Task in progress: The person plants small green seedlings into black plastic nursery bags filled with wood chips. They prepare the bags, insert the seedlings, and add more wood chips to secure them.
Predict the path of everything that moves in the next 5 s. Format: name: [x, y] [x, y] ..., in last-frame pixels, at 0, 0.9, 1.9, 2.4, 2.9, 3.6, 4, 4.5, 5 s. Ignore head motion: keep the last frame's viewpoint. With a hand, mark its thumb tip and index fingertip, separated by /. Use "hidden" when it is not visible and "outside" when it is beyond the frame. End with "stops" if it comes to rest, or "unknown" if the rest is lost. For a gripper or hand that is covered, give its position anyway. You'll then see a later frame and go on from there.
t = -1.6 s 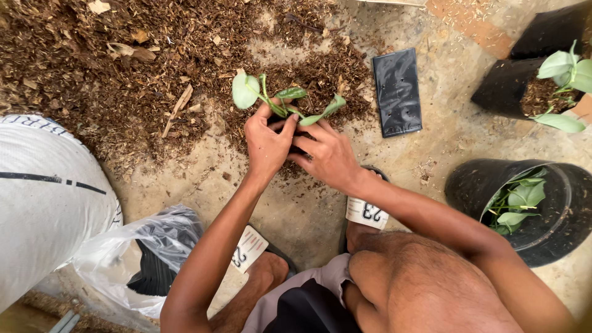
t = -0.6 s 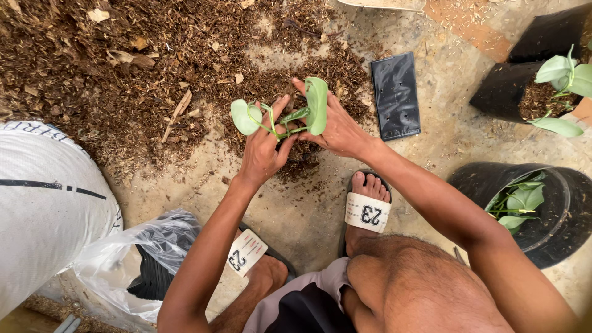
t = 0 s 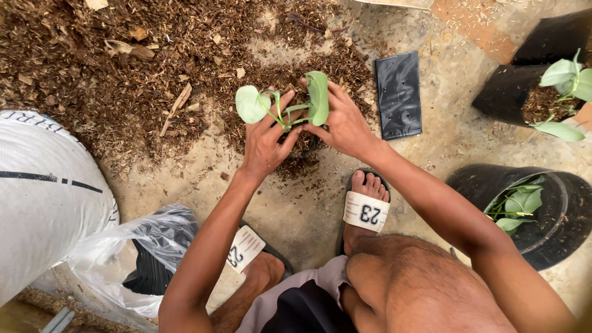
black nursery bag with green seedling: [294, 125] [286, 131] [288, 132] [296, 136] [288, 143] [284, 141] [285, 144] [288, 145] [284, 135]
left hand: [302, 131]/[303, 112] [301, 132]/[285, 116] [305, 142]/[289, 112] [292, 154]/[291, 120] [296, 165]/[298, 124] [278, 136]/[285, 111] [279, 149]/[278, 124] [292, 159]/[281, 124] [298, 144]/[291, 138]
right hand: [306, 131]/[302, 111] [342, 120]/[328, 106] [317, 140]/[321, 128] [319, 142]/[325, 126] [297, 170]/[301, 164] [296, 139]/[293, 121] [320, 132]/[316, 126] [341, 145]/[351, 113] [326, 130]/[319, 86]

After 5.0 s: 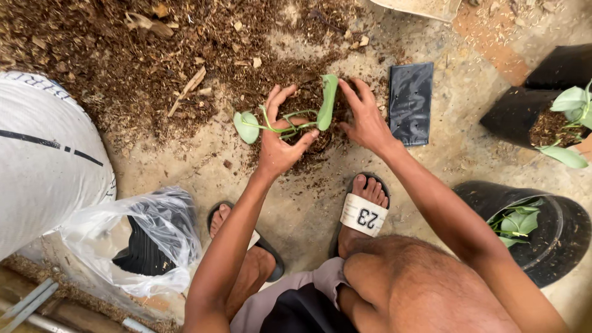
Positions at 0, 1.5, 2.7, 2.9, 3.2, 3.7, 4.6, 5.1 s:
black nursery bag with green seedling: [303, 123] [295, 125] [294, 113] [284, 103] [284, 104] [291, 104] [289, 105] [293, 108]
left hand: [317, 134]/[310, 127] [296, 149]/[292, 126] [270, 131]/[260, 119] [269, 114]/[235, 88] [320, 121]/[260, 98] [309, 128]/[285, 103] [304, 137]/[302, 111] [284, 103]/[268, 86]
right hand: [342, 124]/[343, 79] [293, 113]/[290, 110] [249, 29]/[246, 6] [223, 54]/outside [269, 69]/[243, 62] [277, 77]/[255, 57] [299, 108]/[285, 106] [278, 89]/[270, 80]

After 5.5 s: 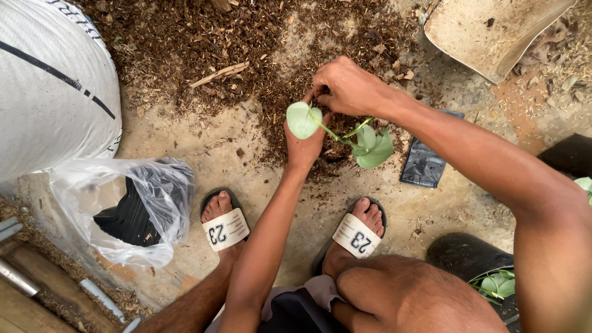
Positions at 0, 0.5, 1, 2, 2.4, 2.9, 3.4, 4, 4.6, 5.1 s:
black nursery bag with green seedling: [336, 128] [336, 132] [337, 129] [341, 135] [340, 136] [337, 136] [333, 136] [331, 134] [333, 141] [333, 141]
left hand: [330, 114]/[315, 89] [336, 103]/[333, 87] [345, 116]/[342, 88] [350, 125]/[347, 91] [333, 131]/[340, 104] [319, 129]/[320, 117] [315, 123]/[313, 94] [309, 105]/[306, 83] [319, 118]/[330, 98] [340, 166]/[333, 119]
right hand: [326, 95]/[321, 97] [345, 107]/[349, 98] [351, 98]/[348, 96] [361, 116]/[368, 103] [367, 93]/[360, 63] [381, 118]/[373, 104] [354, 118]/[320, 104] [353, 127]/[345, 103] [372, 115]/[365, 87] [365, 138]/[345, 128]

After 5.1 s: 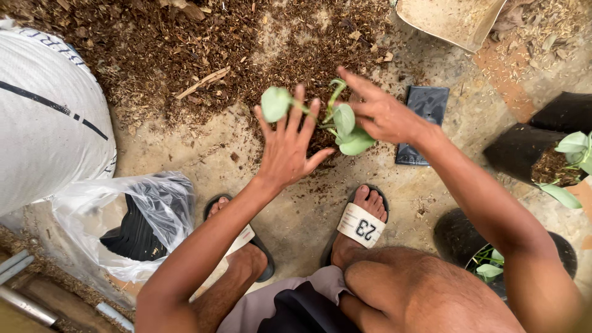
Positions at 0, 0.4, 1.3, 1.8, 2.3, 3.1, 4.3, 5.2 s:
black nursery bag with green seedling: [319, 125] [313, 120] [324, 123] [320, 126] [320, 126] [320, 126] [323, 126] [397, 114]
left hand: [330, 148]/[316, 102] [319, 118]/[318, 104] [330, 120]/[322, 89] [327, 137]/[318, 91] [306, 131]/[305, 120] [288, 141]/[281, 99] [326, 135]/[319, 91] [420, 103]/[417, 80]
right hand: [350, 117]/[329, 109] [403, 106]/[394, 101] [330, 136]/[345, 102] [374, 127]/[379, 108] [377, 111]/[378, 96] [352, 147]/[349, 135] [345, 119]/[324, 98] [447, 123]/[434, 109]

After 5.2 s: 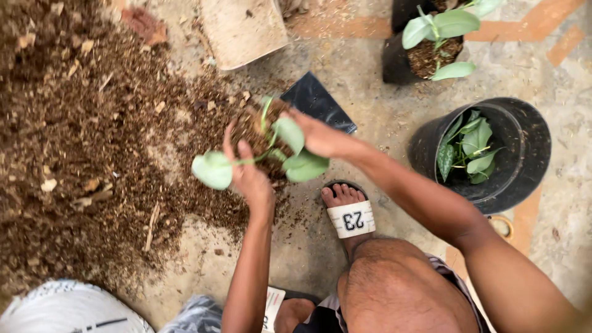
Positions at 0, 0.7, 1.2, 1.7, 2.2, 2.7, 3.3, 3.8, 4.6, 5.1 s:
black nursery bag with green seedling: [266, 139] outside [360, 2] stops
empty black plastic nursery bag: hidden hidden hidden hidden hidden hidden hidden [268, 136] [263, 159] [236, 144]
flat black plastic nursery bag: [319, 105] [319, 105] [319, 105] [337, 103] [335, 101] [335, 101] [331, 106] [270, 136] [272, 156] [294, 112]
left hand: [239, 142]/[233, 124] outside [335, 28]/outside [214, 160]/[198, 140] [187, 200]/[177, 172] [172, 195]/[156, 174] [161, 154]/[143, 142] [280, 132]/[261, 119] [264, 150]/[256, 126] [217, 142]/[224, 140]
right hand: [287, 124]/[282, 115] outside outside [330, 98]/[341, 84] [230, 123]/[245, 88] [210, 153]/[210, 148] [328, 113]/[355, 92] [281, 144]/[283, 143] [252, 141]/[259, 143] [321, 95]/[321, 96]

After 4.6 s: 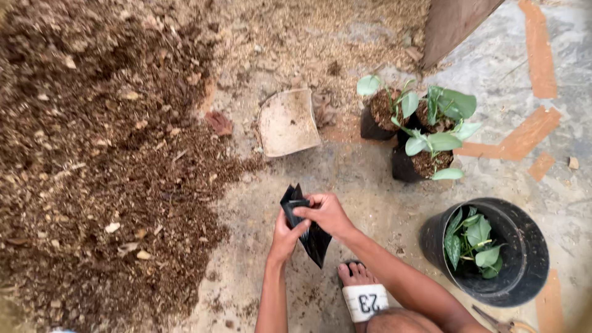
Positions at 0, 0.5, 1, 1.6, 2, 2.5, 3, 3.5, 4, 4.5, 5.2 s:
empty black plastic nursery bag: [303, 227] [277, 213] [347, 205] [305, 204] [290, 198] [295, 211] [292, 203] [285, 197] [283, 203] [285, 215] [293, 211]
flat black plastic nursery bag: [310, 227] [335, 189] [328, 192] stops
left hand: [306, 218]/[299, 198] [262, 209]/[267, 208] [354, 221]/[340, 198] [295, 210]/[288, 203] [299, 216]/[289, 204] [294, 230]/[290, 218] [293, 209]/[290, 208] [300, 218]/[291, 209] [279, 223]/[256, 201] [276, 217]/[264, 199] [278, 219]/[273, 200]
right hand: [298, 209]/[302, 212] [361, 177]/[360, 178] [341, 194]/[358, 203] [316, 215]/[322, 215] [308, 218]/[308, 206] [305, 205]/[303, 208] [295, 217]/[303, 211] [299, 210]/[305, 207] [306, 207]/[319, 207] [300, 229]/[298, 185] [307, 222]/[296, 219]

